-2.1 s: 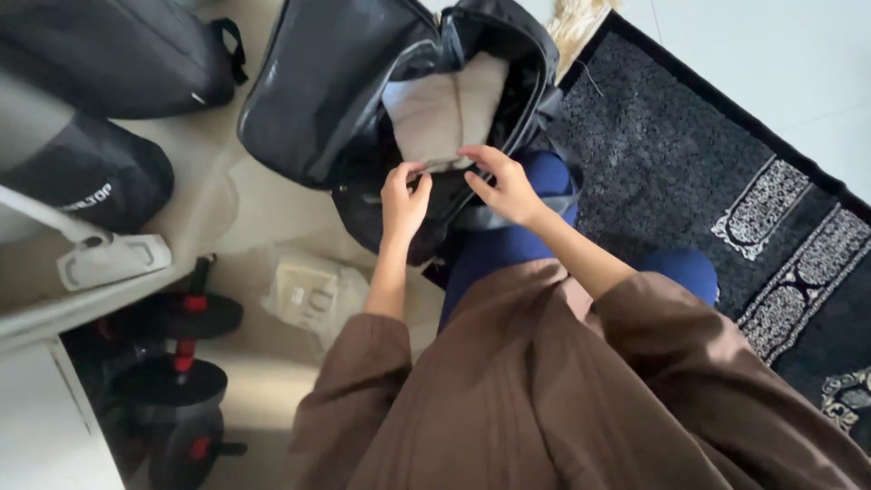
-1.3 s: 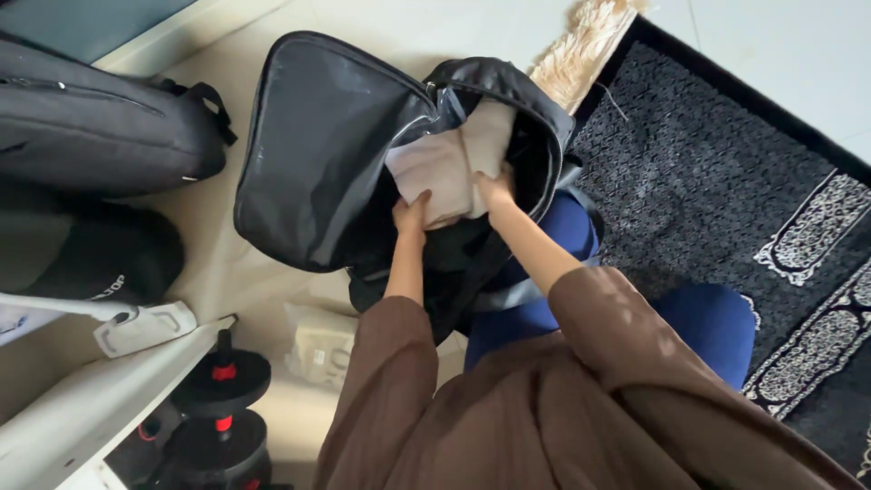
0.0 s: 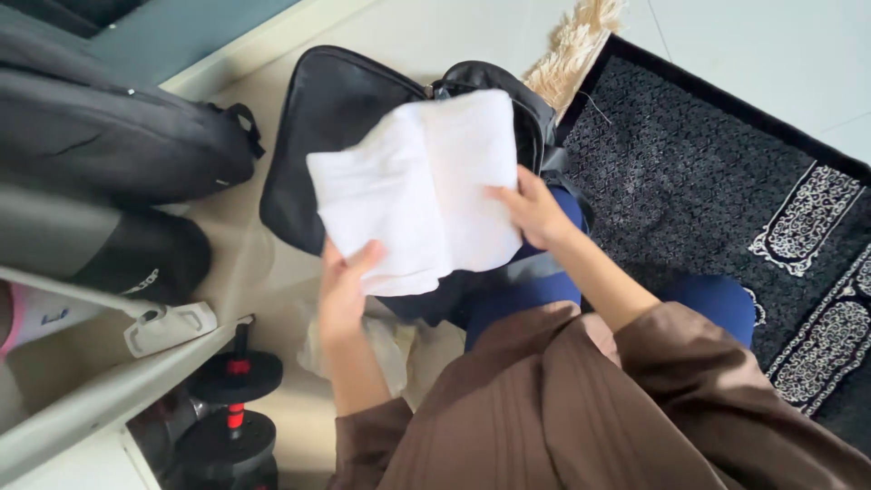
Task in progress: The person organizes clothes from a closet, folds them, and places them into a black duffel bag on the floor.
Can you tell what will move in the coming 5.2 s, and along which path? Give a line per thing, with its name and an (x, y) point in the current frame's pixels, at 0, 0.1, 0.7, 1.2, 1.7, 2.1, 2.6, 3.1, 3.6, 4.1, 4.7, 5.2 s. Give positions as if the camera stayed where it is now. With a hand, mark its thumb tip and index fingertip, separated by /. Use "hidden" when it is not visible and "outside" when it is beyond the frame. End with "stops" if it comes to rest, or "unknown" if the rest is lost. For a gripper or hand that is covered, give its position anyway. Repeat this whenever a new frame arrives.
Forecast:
white folded cloth: (422, 193) (435, 190) (555, 215) (581, 224) (524, 206) (525, 217) (584, 238) (610, 283) (696, 415) outside outside outside
left hand: (380, 245)/(358, 211) (377, 260)/(352, 219) (520, 303)/(515, 245) (643, 350)/(667, 313) (454, 265)/(461, 212) (444, 270)/(446, 215) (615, 318)/(618, 289) (648, 345)/(639, 297) outside/(771, 449) outside outside (703, 421)/(711, 409)
right hand: (488, 190)/(486, 174) (515, 201)/(512, 180) (645, 284)/(640, 257) (631, 282)/(615, 270) (644, 278)/(634, 250) (642, 288)/(635, 259) (635, 290)/(622, 270) (682, 373)/(686, 334) outside outside outside (749, 439)/(775, 430)

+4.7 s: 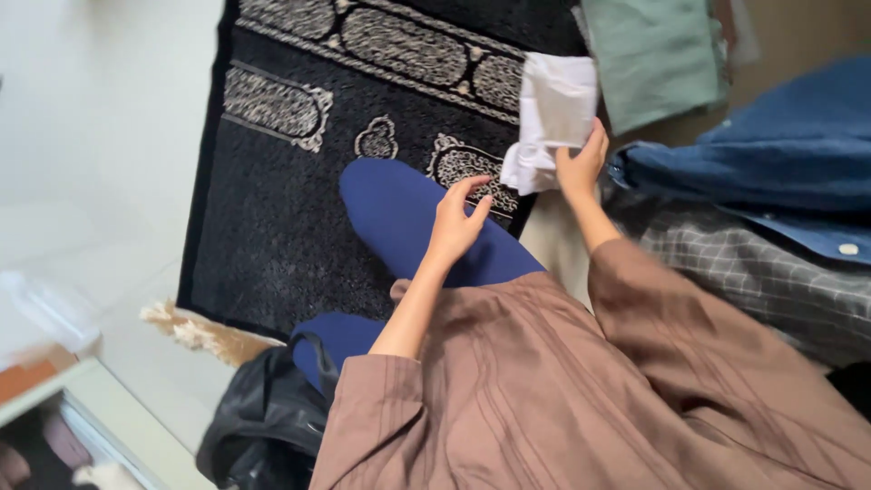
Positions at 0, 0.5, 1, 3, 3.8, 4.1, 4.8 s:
white folded cloth: (553, 120) (243, 327) stops
black duffel bag: (261, 425) (261, 425) (261, 425) (178, 272) (197, 221) (206, 212) (255, 165)
left hand: (488, 198)/(485, 178) (328, 276)/(320, 262) outside outside (79, 401)/(62, 393) (128, 315)/(118, 312) (215, 270)/(208, 273)
right hand: (563, 145)/(596, 115) (343, 224)/(326, 201) (212, 474)/(188, 484) (74, 159)/(52, 145) (118, 248)/(73, 251) (171, 308)/(152, 297) (104, 277)/(138, 270)

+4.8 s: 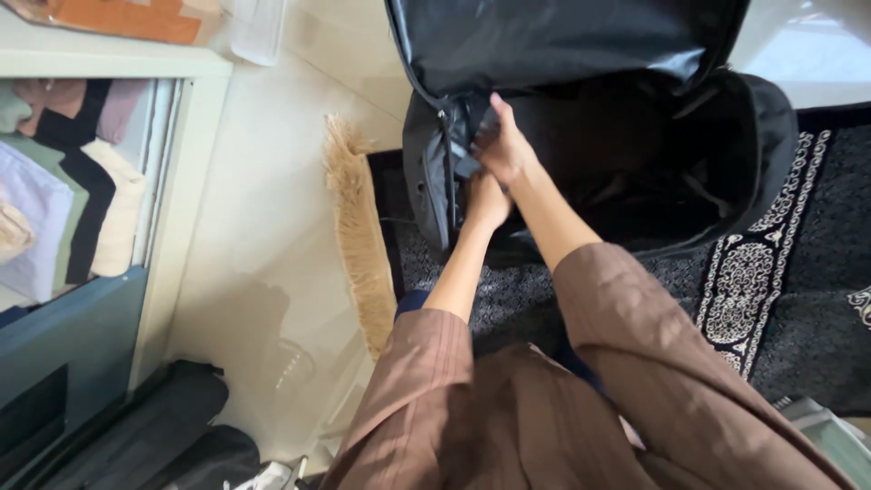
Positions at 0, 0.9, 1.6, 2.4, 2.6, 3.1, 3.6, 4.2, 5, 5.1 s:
black duffel bag: (592, 143) (581, 160) (558, 144) (535, 183) (525, 167) (541, 152) (541, 130) (532, 148) (532, 139) (543, 122)
left hand: (509, 183)/(497, 172) (532, 246)/(533, 210) (502, 193)/(495, 177) (401, 219)/(413, 209) (378, 205)/(374, 186) (350, 149)/(358, 151) (439, 235)/(416, 221) (344, 154)/(343, 162) (336, 61)/(350, 82) (312, 42)/(326, 58)
right hand: (493, 97)/(491, 110) (605, 62)/(586, 53) (724, 49)/(776, 11) (697, 182)/(673, 179) (664, 173)/(737, 125) (754, 171)/(753, 181) (710, 165)/(705, 154) (722, 136)/(730, 123) (721, 98)/(738, 97) (752, 96)/(770, 110)

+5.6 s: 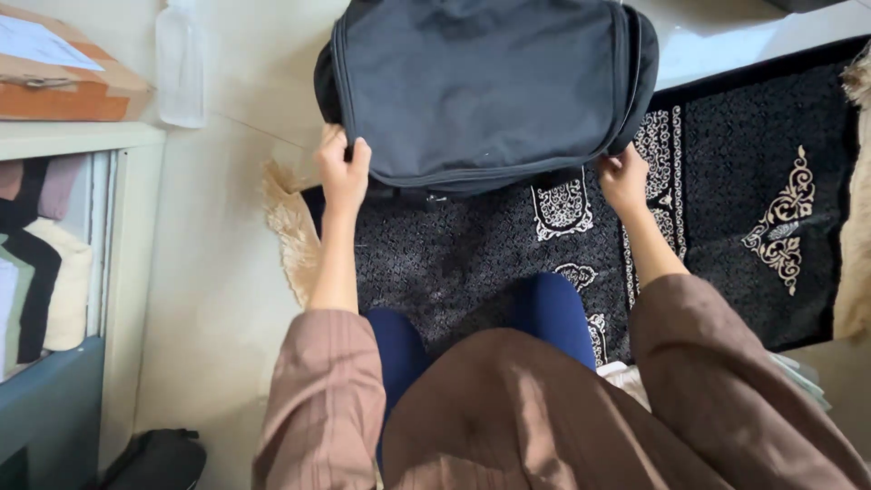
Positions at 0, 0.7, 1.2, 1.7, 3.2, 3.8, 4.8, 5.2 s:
black duffel bag: (483, 88) (498, 65) (498, 71) (494, 42) (599, 102) (662, 154) stops
left hand: (359, 136)/(353, 143) (301, 123)/(322, 107) (353, 42)/(349, 52) (355, 35)/outside (458, 226)/(451, 212) (464, 272)/(448, 234) (443, 316)/(433, 293) (453, 322)/(452, 295)
right hand: (600, 157)/(606, 135) (620, 37)/(605, 8) (616, 11)/(623, 31) outside (634, 187)/(641, 162) (610, 230)/(618, 199) (615, 274)/(618, 249) (639, 343)/(642, 323)

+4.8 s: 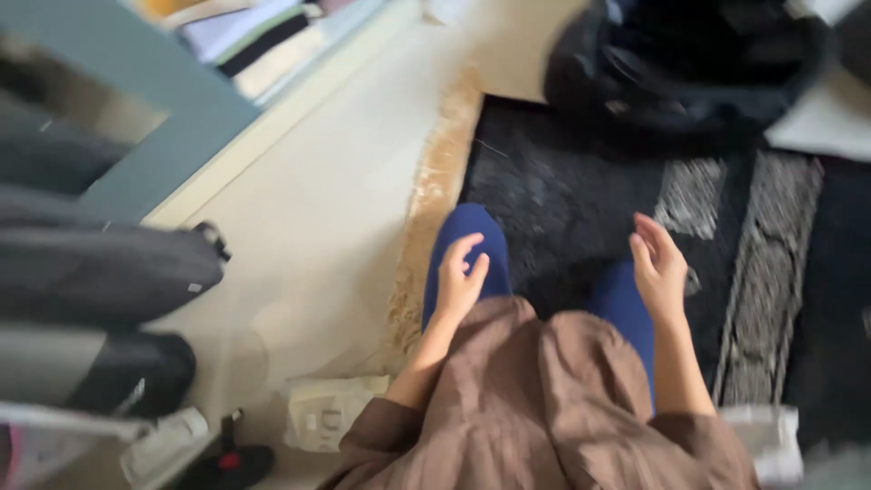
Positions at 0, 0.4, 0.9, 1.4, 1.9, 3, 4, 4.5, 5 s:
left hand: (485, 256)/(480, 236) (492, 267)/(493, 245) (519, 275)/(525, 255) (509, 249)/(504, 229) (476, 247)/(469, 230) (483, 251)/(475, 231) (468, 240)/(461, 225) (418, 249)/(410, 235) (379, 191)/(374, 181)
right hand: (637, 238)/(641, 219) (653, 299)/(657, 283) (661, 300)/(666, 283) (632, 258)/(630, 244) (592, 246)/(587, 231) (582, 247)/(576, 233) (582, 219)/(574, 207) (495, 197)/(485, 189) (431, 139)/(422, 136)

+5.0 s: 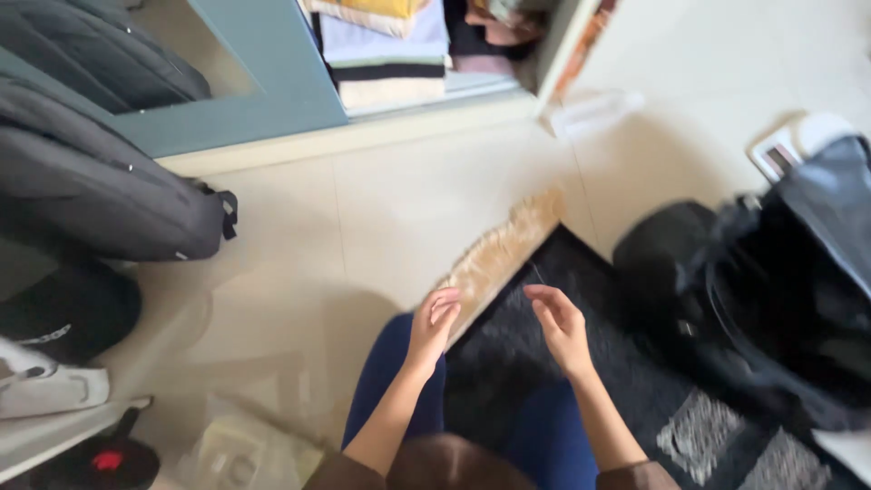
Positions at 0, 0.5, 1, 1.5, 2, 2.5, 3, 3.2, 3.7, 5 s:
yellow patterned folded garment: (377, 7) (377, 7) (377, 7) (377, 7) (407, 28) (391, 11) (382, 44) (376, 35) (394, 135) (557, 470)
left hand: (459, 307)/(457, 292) (442, 208)/(437, 197) (430, 164)/(421, 155) (404, 138)/(410, 138) (405, 112)/(395, 119) (410, 113)/(392, 122) (396, 110)/(390, 112) (399, 133)/(395, 121) (416, 243)/(404, 217) (511, 409)/(515, 375)
right hand: (538, 301)/(531, 290) (485, 201)/(477, 194) (439, 153)/(446, 129) (450, 94)/(432, 109) (430, 118)/(436, 115) (435, 121)/(444, 121) (452, 124)/(446, 125) (478, 100)/(434, 117) (489, 166)/(468, 162) (565, 427)/(553, 420)

